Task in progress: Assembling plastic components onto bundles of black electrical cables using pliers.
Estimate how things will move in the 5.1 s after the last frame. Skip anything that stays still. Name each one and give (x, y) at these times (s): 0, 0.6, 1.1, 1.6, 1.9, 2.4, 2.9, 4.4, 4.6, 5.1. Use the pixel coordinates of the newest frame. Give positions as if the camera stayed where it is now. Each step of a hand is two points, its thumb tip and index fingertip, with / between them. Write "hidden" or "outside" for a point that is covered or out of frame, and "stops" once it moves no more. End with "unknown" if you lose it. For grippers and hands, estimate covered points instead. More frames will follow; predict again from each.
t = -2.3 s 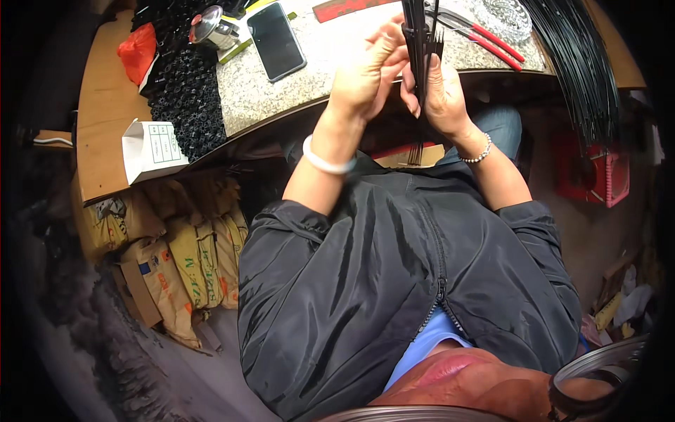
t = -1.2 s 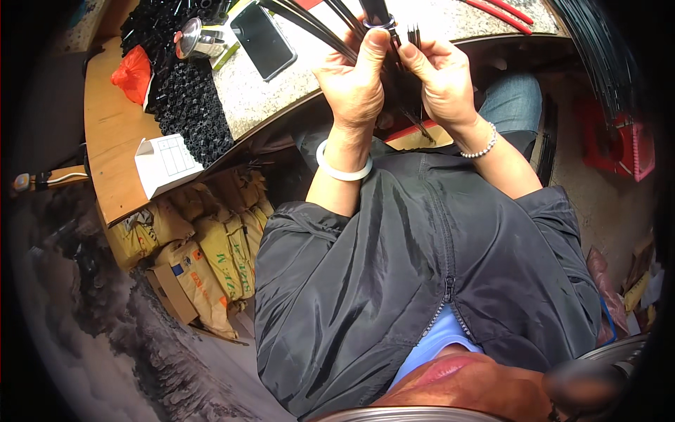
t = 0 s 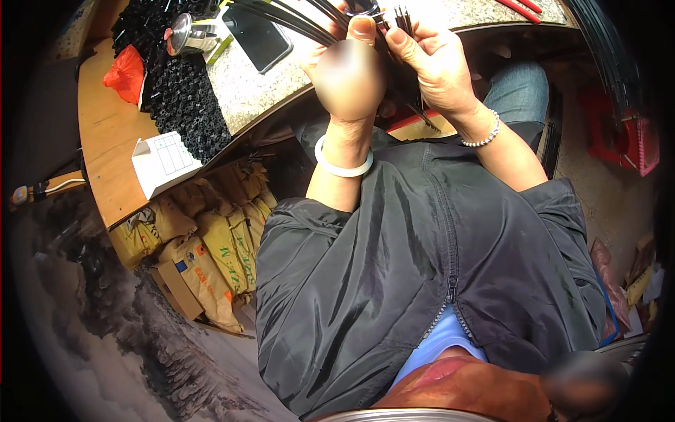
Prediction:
bundle of black rods with plastic sleeve: (380, 37) (381, 38) (381, 37) (384, 36) (383, 36) (382, 36) (383, 35) (385, 36) (387, 34) (345, 23)
left hand: (352, 14)/outside (375, 21)/(374, 19) (359, 20)/(352, 11) (363, 20)/(353, 11) (364, 17)/(358, 9) (362, 14)/(356, 9) (353, 20)/(351, 21) (361, 34)/outside (374, 40)/(373, 1) (331, 24)/outside
right hand: (392, 34)/(377, 29) (389, 33)/(383, 27) (397, 38)/(391, 32) (395, 37)/(389, 32) (393, 33)/(387, 32) (392, 36)/(386, 37) (387, 36)/(384, 37) (392, 25)/(395, 37) (404, 29)/(388, 28) (369, 98)/(370, 74)

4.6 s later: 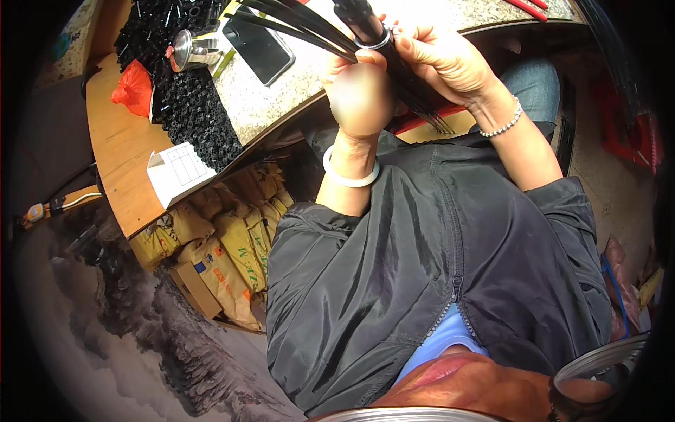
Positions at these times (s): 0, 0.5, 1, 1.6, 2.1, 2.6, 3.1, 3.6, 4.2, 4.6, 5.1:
bundle of black rods with plastic sleeve: (382, 49) (338, 41) (347, 66) (337, 73) (310, 71) (316, 58) (329, 53) (334, 69) (344, 63) (354, 62) (329, 57)
red-handled metal pliers: (527, 6) (527, 6) (527, 6) (527, 6) outside (455, 20) (437, 52) (447, 89) (444, 102) (454, 89) (461, 47)
left hand: (364, 62)/(364, 15) (313, 59)/outside (389, 42)/(388, 19) (380, 46)/(380, 49) (346, 43)/(342, 19) (343, 34)/(340, 16) (356, 35)/(355, 13) (382, 62)/(375, 30) (381, 61)/(386, 30) (381, 62)/(385, 35) (362, 41)/(370, 34)
right hand: (400, 40)/(384, 40) (372, 111)/(372, 84) (375, 110)/(390, 9) (380, 78)/(384, 73) (507, 1)/outside (497, 59)/(489, 29) (504, 91)/(516, 69) (506, 155)/(482, 111) (491, 148)/(454, 82) (494, 119)/(512, 124) (509, 105)/(501, 93)

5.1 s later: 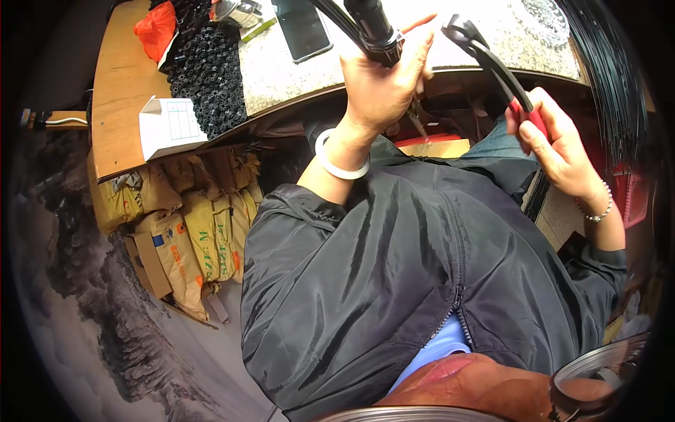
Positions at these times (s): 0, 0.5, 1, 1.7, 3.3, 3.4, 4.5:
bundle of black rods with plastic sleeve: (383, 49) (394, 48) (391, 52) (405, 56) (396, 59) (397, 59) (388, 56)
red-handled metal pliers: (498, 73) (481, 106) (480, 108) (520, 53) (477, 127) (479, 122) (496, 58)
left hand: (416, 45)/(424, 42) (426, 36)/(436, 42) (424, 44)/(435, 46) (443, 40)/(447, 42) (441, 52)/(450, 39) (441, 51)/(448, 37) (431, 45)/(431, 31)
right hand: (520, 127)/(515, 117) (511, 144)/(499, 146) (506, 147)/(502, 153) (466, 109)/(475, 68) (506, 221)/(483, 164) (507, 198)/(491, 145) (504, 88)/(505, 89)

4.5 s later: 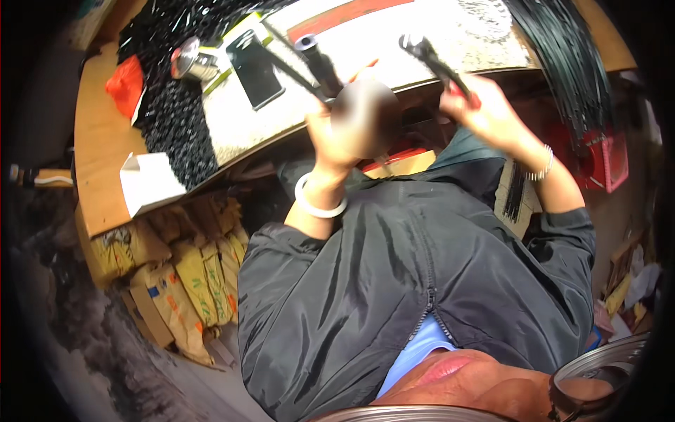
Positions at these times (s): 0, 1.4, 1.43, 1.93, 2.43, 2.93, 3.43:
bundle of black rods with plastic sleeve: (335, 93) (383, 98) (382, 100) (368, 105) (366, 99) stops
red-handled metal pliers: (442, 70) (431, 126) (430, 127) (487, 141) (424, 191) (431, 189) (425, 186)
left hand: (372, 74)/(373, 60) (417, 88)/(422, 75) (415, 88)/(420, 75) (401, 94)/(406, 78) (409, 97)/(406, 70) (406, 97)/(410, 75) (406, 95)/(409, 68)
right hand: (453, 98)/(455, 98) (425, 72)/(429, 54) (423, 75)/(427, 56) (413, 89)/(419, 78) (384, 108)/(394, 95) (389, 104)/(399, 95) (387, 99)/(398, 94)

